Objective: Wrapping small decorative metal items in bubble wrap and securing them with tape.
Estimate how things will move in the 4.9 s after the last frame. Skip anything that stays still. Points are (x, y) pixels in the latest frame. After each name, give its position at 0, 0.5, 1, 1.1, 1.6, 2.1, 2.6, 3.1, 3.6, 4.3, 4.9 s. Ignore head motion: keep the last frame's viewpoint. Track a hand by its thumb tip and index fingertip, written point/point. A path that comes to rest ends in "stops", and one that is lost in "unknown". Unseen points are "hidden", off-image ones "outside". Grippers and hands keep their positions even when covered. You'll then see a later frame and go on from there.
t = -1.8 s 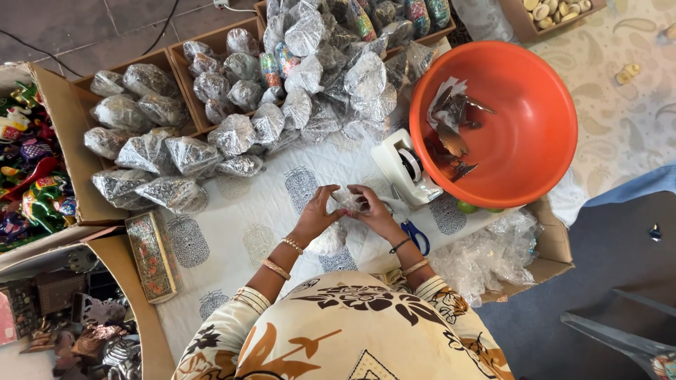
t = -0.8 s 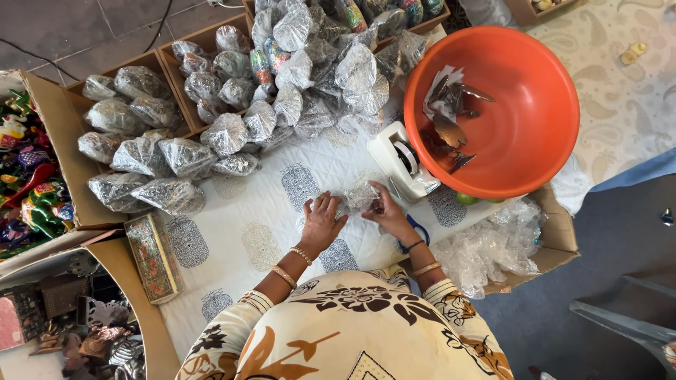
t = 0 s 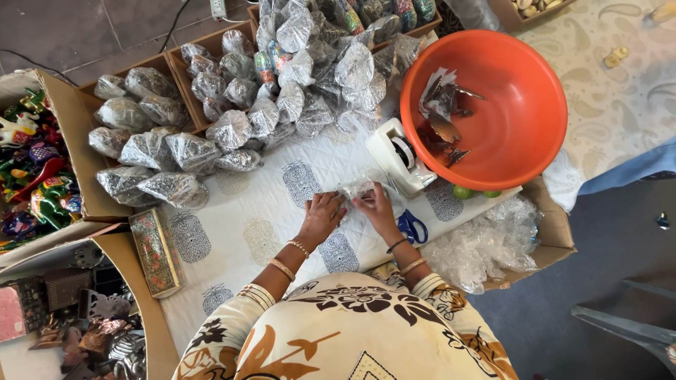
bubble-wrapped metal ornament: (344, 207) (341, 210) (337, 215) (337, 216) (337, 223) (346, 228) stops
right hand: (355, 199)/(367, 183) (350, 197)/(360, 192) (346, 201)/(355, 201) (349, 200)/(356, 199) (356, 205)/(362, 205) (362, 205)/(362, 199) (358, 202)/(365, 200) (358, 199)/(364, 198) (363, 209)/(364, 196) (361, 210)/(364, 199) (365, 204)/(361, 191)

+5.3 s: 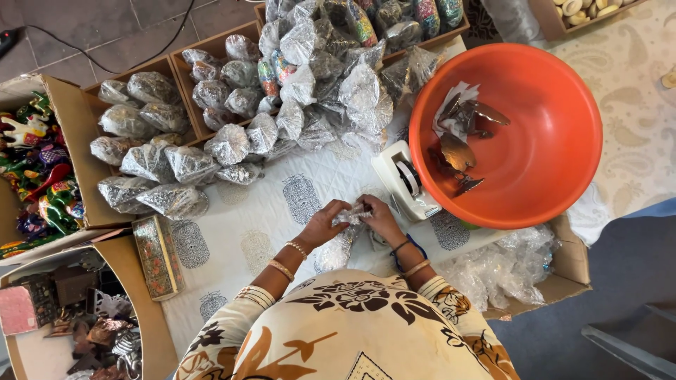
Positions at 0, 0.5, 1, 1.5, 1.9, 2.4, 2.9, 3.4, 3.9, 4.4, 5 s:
bubble-wrapped metal ornament: (338, 244) (339, 246) (337, 247) (336, 246) (336, 247) (336, 245) (336, 245) (336, 245) (326, 233) stops
left hand: (350, 226)/(350, 210) (355, 228)/(354, 212) (351, 229)/(355, 216) (348, 225)/(354, 213) (350, 222)/(353, 216) (349, 224)/(353, 211) (348, 224)/(351, 214) (347, 221)/(347, 212) (336, 209)/(340, 197) (333, 207)/(338, 202) (335, 207)/(339, 193)
right hand: (359, 217)/(357, 202) (360, 207)/(362, 202) (353, 218)/(359, 206) (351, 228)/(357, 213) (353, 225)/(362, 220) (351, 227)/(359, 219) (352, 227)/(356, 218) (353, 223)/(355, 214) (342, 212)/(344, 205) (344, 210)/(348, 206) (353, 212)/(347, 203)

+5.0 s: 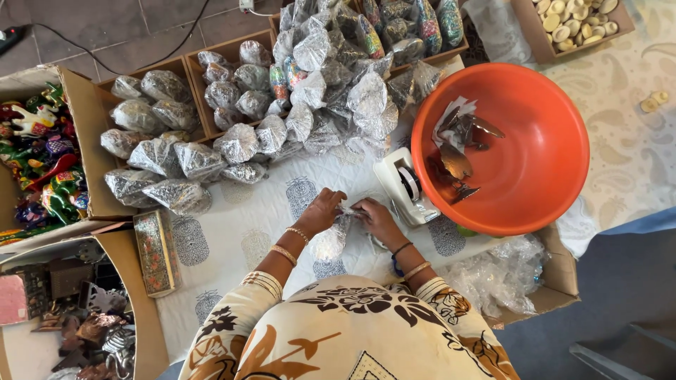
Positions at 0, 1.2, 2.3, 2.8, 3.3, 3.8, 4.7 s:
strip of clear tape: hidden hidden hidden (420, 201) (430, 213) stops
right hand: (358, 217)/(353, 208) (359, 215)/(354, 205) (433, 208)/(436, 205) (419, 208)/(427, 211) (433, 219)/(436, 219) (427, 221)/(426, 221) (426, 221)/(426, 224)

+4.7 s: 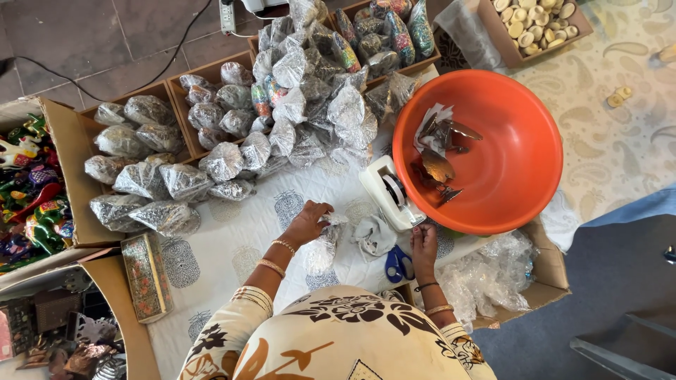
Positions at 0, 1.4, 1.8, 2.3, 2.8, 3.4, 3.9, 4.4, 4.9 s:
bubble-wrapped metal ornament: (322, 246) (323, 246) (324, 248) (322, 248) (326, 249) (328, 252) (326, 252) (332, 220) (307, 214)
strip of clear tape: (418, 224) (415, 227) (379, 228) (332, 216) (338, 209) (339, 220) (339, 223) hidden hidden
left hand: (330, 225)/(332, 212) (328, 225)/(332, 216) (328, 226)/(332, 216) (328, 224)/(326, 209) (329, 226)/(329, 207) (329, 228)/(334, 217) (330, 227)/(333, 218) (320, 214)/(319, 216) (293, 226)/(301, 227)
right hand: (415, 228)/(416, 230) (410, 230)/(409, 233) (380, 235)/(380, 234) (333, 210)/(334, 211) (334, 217)/(334, 210) (338, 222)/(339, 215) (339, 221)/(342, 215) (355, 210)/(355, 203) (332, 230)/(329, 210)

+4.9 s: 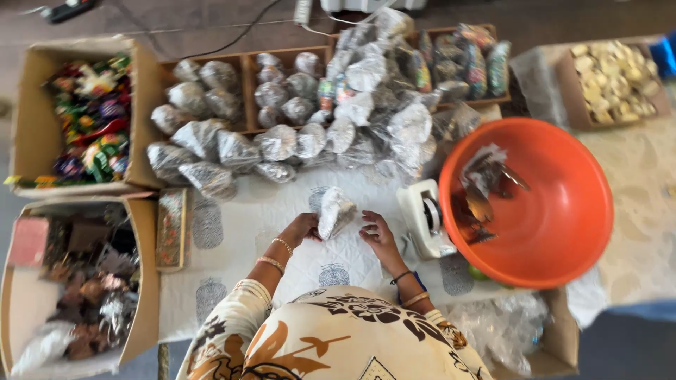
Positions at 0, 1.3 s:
bubble-wrapped metal ornament: (335, 213) (254, 193)
left hand: (319, 220)/(326, 224) (230, 198)/(244, 198)
right hand: (360, 235)/(362, 214) (263, 209)/(265, 192)

